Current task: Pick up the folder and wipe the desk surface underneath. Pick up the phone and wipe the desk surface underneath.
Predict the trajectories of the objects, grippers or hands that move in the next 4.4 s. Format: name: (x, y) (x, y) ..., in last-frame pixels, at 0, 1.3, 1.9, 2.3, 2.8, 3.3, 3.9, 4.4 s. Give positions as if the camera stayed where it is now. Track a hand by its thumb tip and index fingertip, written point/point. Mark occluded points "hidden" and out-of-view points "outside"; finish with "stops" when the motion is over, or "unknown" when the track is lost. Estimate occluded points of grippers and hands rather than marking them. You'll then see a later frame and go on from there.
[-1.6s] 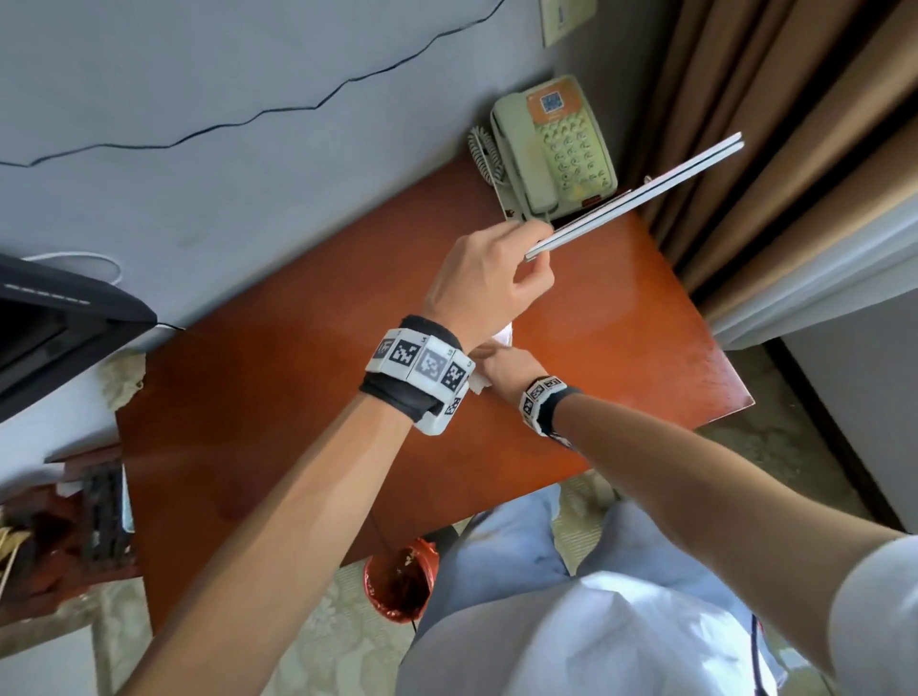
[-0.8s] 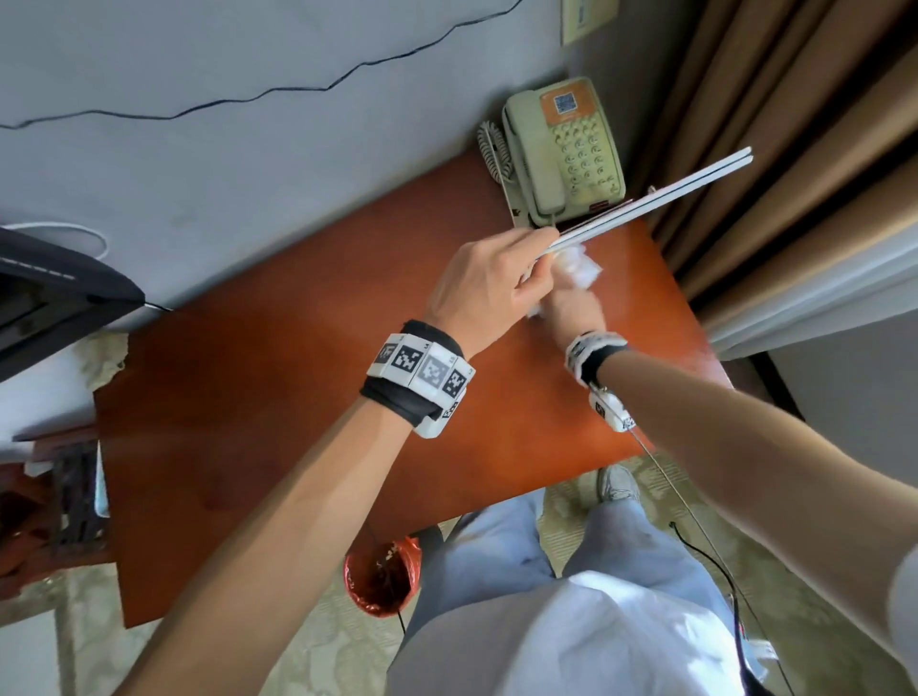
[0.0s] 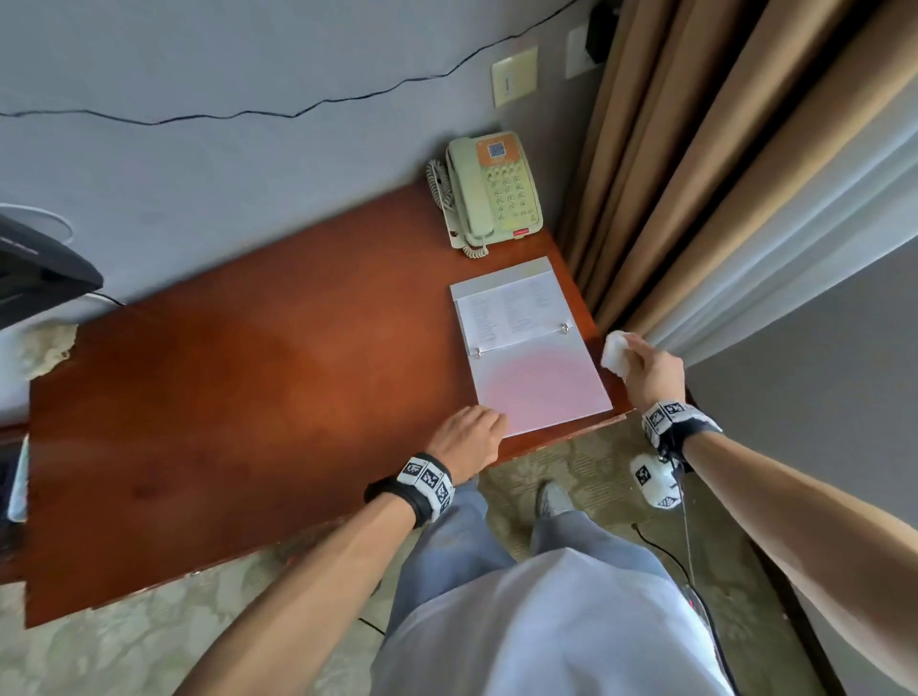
grey and pink folder: (528, 349) (540, 363) stops
white paper towel: (617, 353) (490, 267) (444, 256) (430, 251) (388, 212) (397, 189) (443, 275) (476, 280)
left hand: (482, 458)/(494, 438) (480, 395)/(484, 366) (387, 372)/(347, 314) (378, 345)/(349, 279) (379, 345)/(351, 282) (379, 345)/(351, 282) (388, 298)/(359, 266) (489, 229)/(447, 210)
right hand: (635, 352)/(621, 338) (483, 296)/(475, 264) (450, 286)/(434, 249) (426, 281)/(422, 246) (388, 240)/(376, 207) (394, 214)/(386, 201) (453, 303)/(426, 272) (484, 316)/(454, 291)

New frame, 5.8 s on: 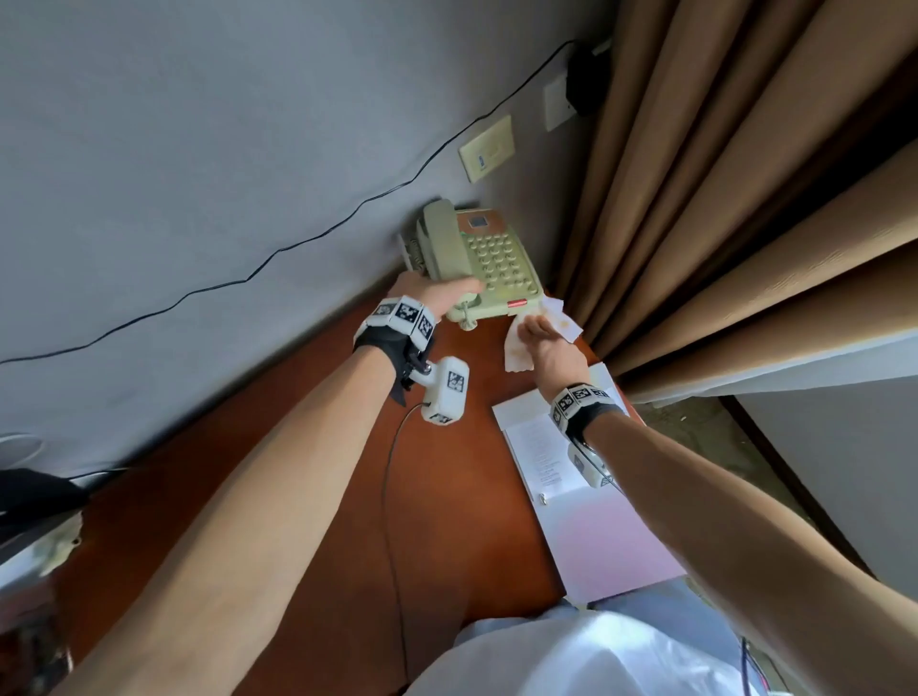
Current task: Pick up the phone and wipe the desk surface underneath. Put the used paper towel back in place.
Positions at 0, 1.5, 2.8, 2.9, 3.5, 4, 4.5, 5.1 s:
pale green corded telephone: (478, 261) (361, 359) (421, 303) (437, 293) (487, 270) (489, 262) stops
white paper towel: (539, 332) (421, 316) (503, 253) (522, 269) (571, 299) (475, 377) (376, 475) (276, 565)
left hand: (480, 286)/(450, 299) (376, 412)/(360, 409) (441, 347)/(417, 353) (457, 338)/(431, 343) (507, 322)/(459, 320) (385, 488)/(348, 450) (342, 484)/(344, 477) (250, 571)/(240, 571)
right hand: (544, 360)/(523, 326) (445, 334)/(403, 319) (514, 278)/(492, 257) (532, 292)/(507, 268) (585, 309)/(572, 285) (472, 413)/(455, 378) (382, 465)/(377, 454) (289, 547)/(267, 533)

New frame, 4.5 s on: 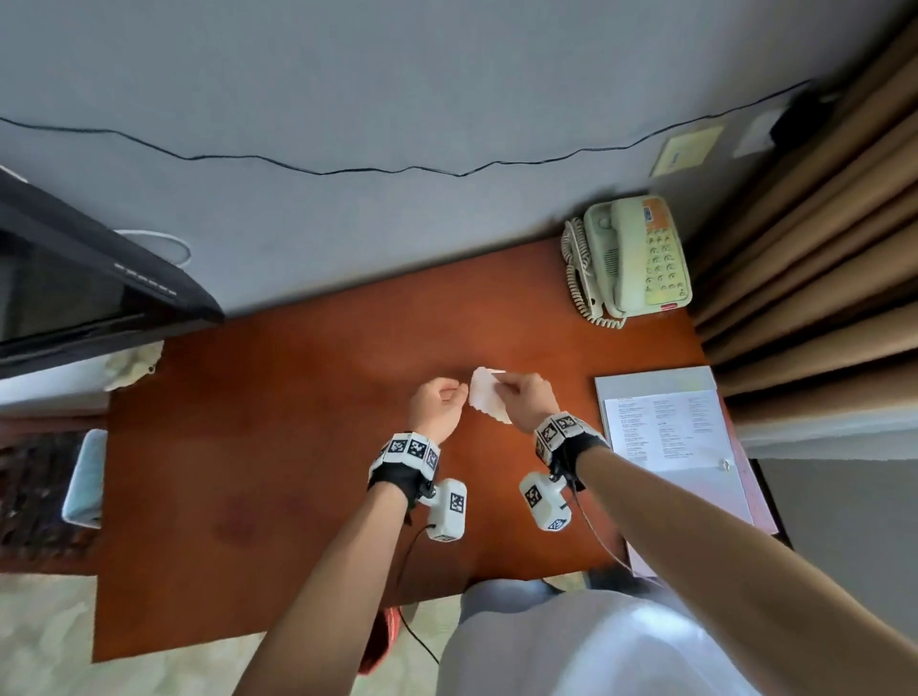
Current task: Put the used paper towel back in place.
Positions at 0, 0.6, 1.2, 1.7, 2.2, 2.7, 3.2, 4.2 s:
white paper towel: (488, 393) (450, 408) (308, 595) outside (36, 605) (11, 489) (112, 415) (110, 379)
left hand: (463, 387)/(458, 385) (430, 404)/(424, 400) (247, 552)/(280, 530) outside/(78, 665) outside outside (61, 423)/(60, 418) (92, 411)/(101, 377)
right hand: (499, 385)/(492, 376) (467, 397)/(448, 380) (301, 673)/(281, 592) (71, 692)/(70, 695) (28, 625)/(33, 604) (75, 450)/(92, 446) (151, 393)/(170, 386) (133, 392)/(127, 364)

